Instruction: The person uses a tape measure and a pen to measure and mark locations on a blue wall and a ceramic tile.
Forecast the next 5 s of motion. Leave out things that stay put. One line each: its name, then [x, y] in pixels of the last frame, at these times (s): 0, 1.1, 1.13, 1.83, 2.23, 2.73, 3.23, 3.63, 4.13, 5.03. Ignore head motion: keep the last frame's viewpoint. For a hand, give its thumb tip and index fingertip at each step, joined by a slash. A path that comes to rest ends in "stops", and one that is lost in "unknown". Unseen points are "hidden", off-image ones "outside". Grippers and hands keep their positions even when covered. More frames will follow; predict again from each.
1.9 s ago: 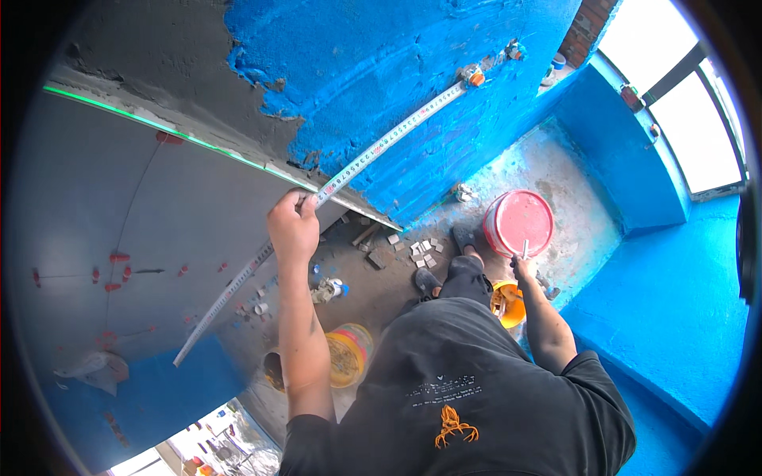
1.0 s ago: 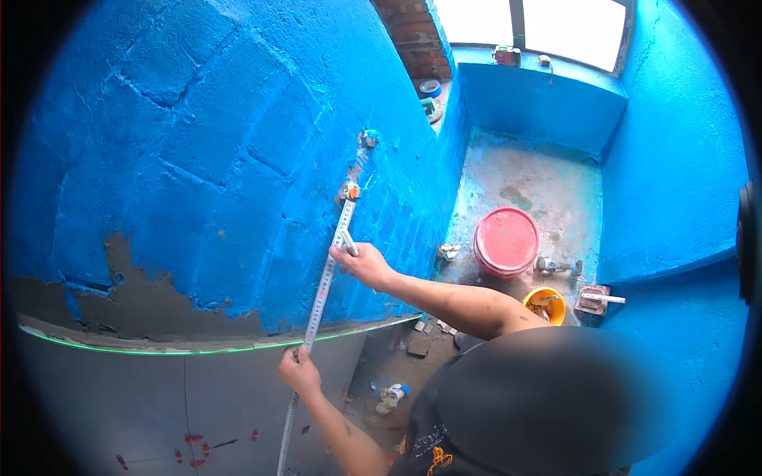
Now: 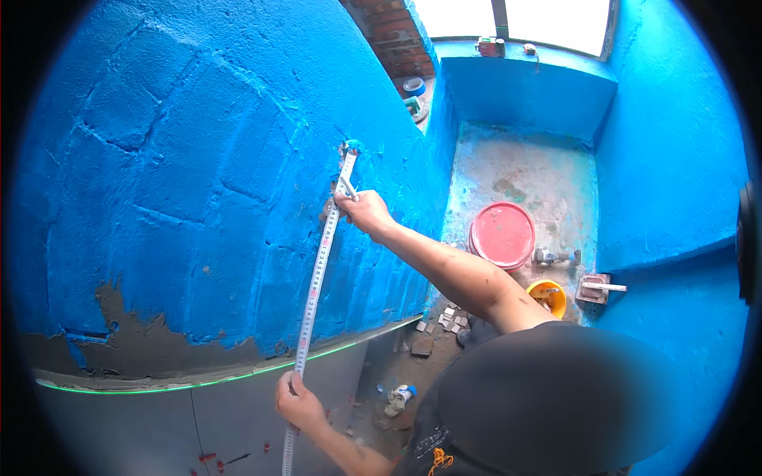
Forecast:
metal measuring tape strip: [313, 297] [308, 348] [309, 349] [313, 342] [313, 342] [316, 322] [308, 312] [402, 326] [363, 394] outside
silver marking pen: [350, 189] [355, 179] [355, 179] [355, 176] [355, 176] [418, 213] [521, 273] [494, 274] [435, 281] [425, 426]
left hand: [296, 376]/[295, 375] [299, 369]/[299, 367] [300, 368]/[300, 366] [307, 360]/[308, 364] [306, 360]/[306, 364] [303, 367]/[302, 366] [289, 367]/[289, 367] [399, 400]/[383, 393] [451, 426]/[451, 427] outside
right hand: [336, 195]/[341, 212] [341, 186]/[354, 202] [341, 185]/[354, 201] [342, 181]/[360, 194] [343, 182]/[353, 198] [404, 216]/[416, 233] [514, 277]/[519, 285] [482, 274]/[499, 284] [437, 282]/[442, 275] [427, 438]/[425, 414]

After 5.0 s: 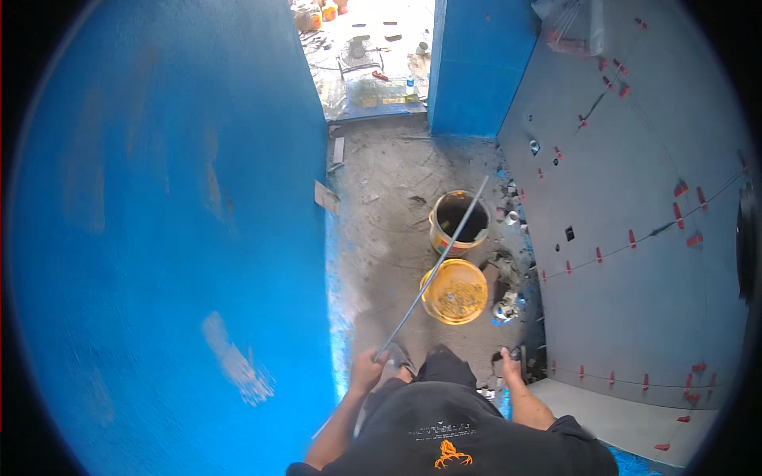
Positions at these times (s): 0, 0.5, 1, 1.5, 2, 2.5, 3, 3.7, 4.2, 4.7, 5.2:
metal measuring tape strip: [414, 306] [356, 185] [338, 98] [316, 46] [292, 32] [296, 53] [299, 76] [312, 77] [304, 66] stops
silver marking pen: [505, 355] [474, 251] [396, 80] [456, 113] [411, 40] [385, 35] [354, 20] [298, 32] [228, 57] hidden hidden
left hand: [388, 352]/[379, 359] [347, 238]/[339, 242] [337, 127]/[334, 132] [329, 60]/[328, 64] [312, 38]/[311, 41] [297, 52]/[298, 57] [297, 74]/[300, 77] [308, 76]/[311, 78] [278, 59]/[276, 64] [275, 54]/[274, 57] [282, 45]/[280, 51]
right hand: [501, 348]/[506, 360] [475, 239]/[479, 258] [393, 76]/[396, 88] [451, 112]/[452, 116] [407, 39]/[411, 43] [382, 37]/[386, 38] [352, 21]/[355, 22] [297, 34]/[300, 34] [231, 57]/[231, 59] [186, 80]/[185, 84] [192, 70]/[190, 75]

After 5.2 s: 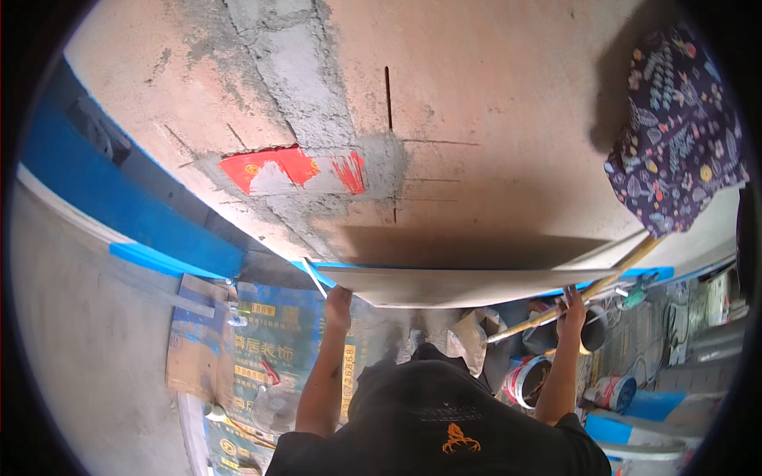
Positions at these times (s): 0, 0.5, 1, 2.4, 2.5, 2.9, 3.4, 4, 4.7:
silver marking pen: hidden hidden hidden [352, 455] [341, 441] [297, 468] outside hidden hidden
large light grey ceramic tile: [446, 287] [452, 305] [459, 311] outside outside outside outside outside outside
left hand: [335, 285]/[344, 279] [337, 292]/[352, 300] [346, 310]/[360, 310] outside outside outside outside outside outside
right hand: [570, 293]/[570, 283] [585, 290]/[571, 293] [577, 295]/[571, 304] [362, 463]/[371, 457] [357, 451]/[366, 444] outside/[316, 474] outside outside outside

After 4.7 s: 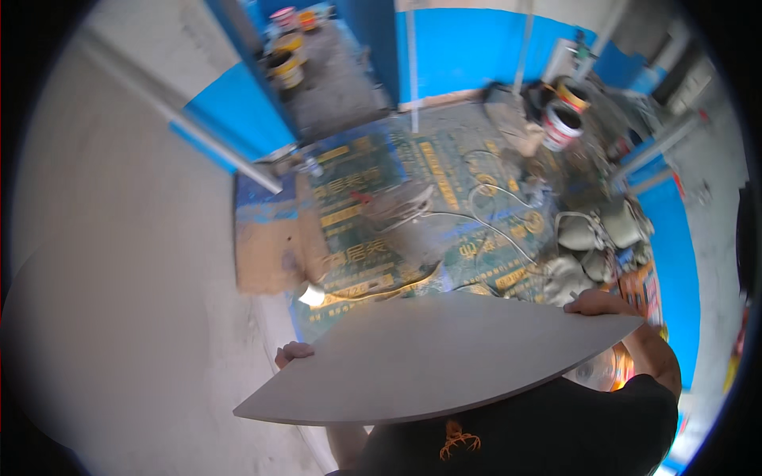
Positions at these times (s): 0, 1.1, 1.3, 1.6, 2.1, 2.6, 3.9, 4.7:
silver marking pen: hidden outside outside outside outside outside hidden [303, 341]
large light grey ceramic tile: [435, 355] [432, 451] [428, 475] outside outside outside [423, 438] [414, 371]
left hand: [289, 357]/[292, 346] [502, 295]/[519, 295] [520, 341]/[522, 352] [532, 438]/[530, 445] outside outside [442, 355]/[437, 355] [378, 299]/[376, 296]
right hand: [568, 314]/[577, 315] outside/[283, 471] outside/[276, 470] outside outside outside [322, 377]/[313, 368] [310, 338]/[306, 329]

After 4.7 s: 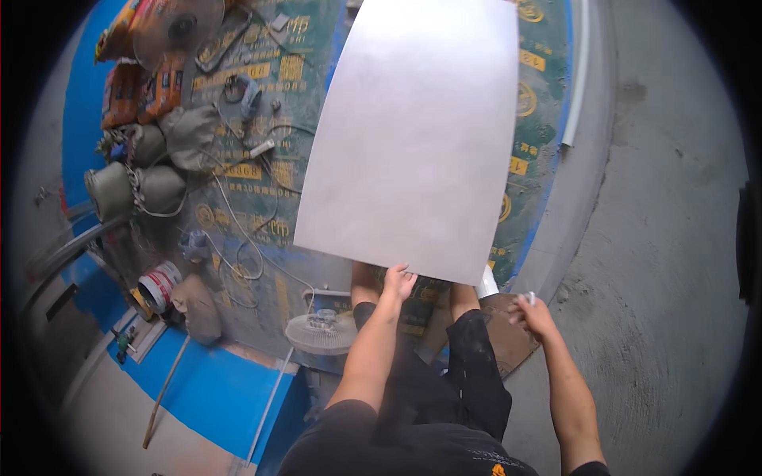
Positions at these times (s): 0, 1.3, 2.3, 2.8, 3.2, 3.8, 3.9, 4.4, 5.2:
metal measuring tape strip: [272, 402] [272, 402] [272, 402] [272, 402] [272, 402] [272, 402] [274, 394] [270, 403] outside
silver marking pen: [531, 299] [436, 290] hidden hidden hidden hidden hidden [251, 427] outside
large light grey ceramic tile: [417, 137] [325, 283] stops
left hand: [407, 265]/[411, 262] [395, 253]/[396, 253] [370, 314]/[381, 316] [282, 237]/[301, 231] [266, 266]/[271, 259] [223, 305]/[226, 297] [207, 302]/[211, 294] [174, 309]/[175, 302] [263, 263]/[274, 256]
right hand: [520, 299]/[516, 307] [421, 290]/[428, 295] [289, 150]/[294, 133] [197, 102]/[198, 98] [183, 263]/[183, 261] [256, 432]/[250, 427] [257, 433]/[254, 431] [260, 444]/[258, 437] outside

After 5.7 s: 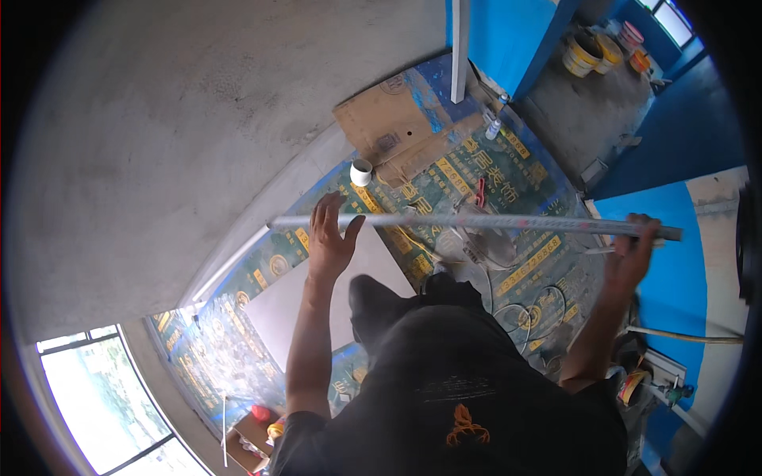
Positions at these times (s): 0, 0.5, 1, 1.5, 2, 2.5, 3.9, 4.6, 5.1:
metal measuring tape strip: [476, 221] [331, 186] [301, 177] [310, 184] [330, 198] [339, 203] [346, 207] stops
silver marking pen: [599, 251] [483, 302] [327, 343] [312, 271] [335, 264] [348, 265] [362, 286] [382, 294] [374, 296]
left hand: [355, 216]/[344, 200] [372, 172]/[365, 171] [301, 190]/[302, 184] [321, 238]/[320, 231] [340, 229]/[337, 226] [345, 223]/[344, 221] stops
right hand: [656, 229]/[642, 227] [526, 289]/[516, 287] [363, 340]/[354, 338] [340, 277]/[334, 275] [357, 262]/[351, 260] [366, 255]/[360, 254] [376, 282]/[373, 279] [380, 303]/[384, 297] [378, 295]/[381, 290]

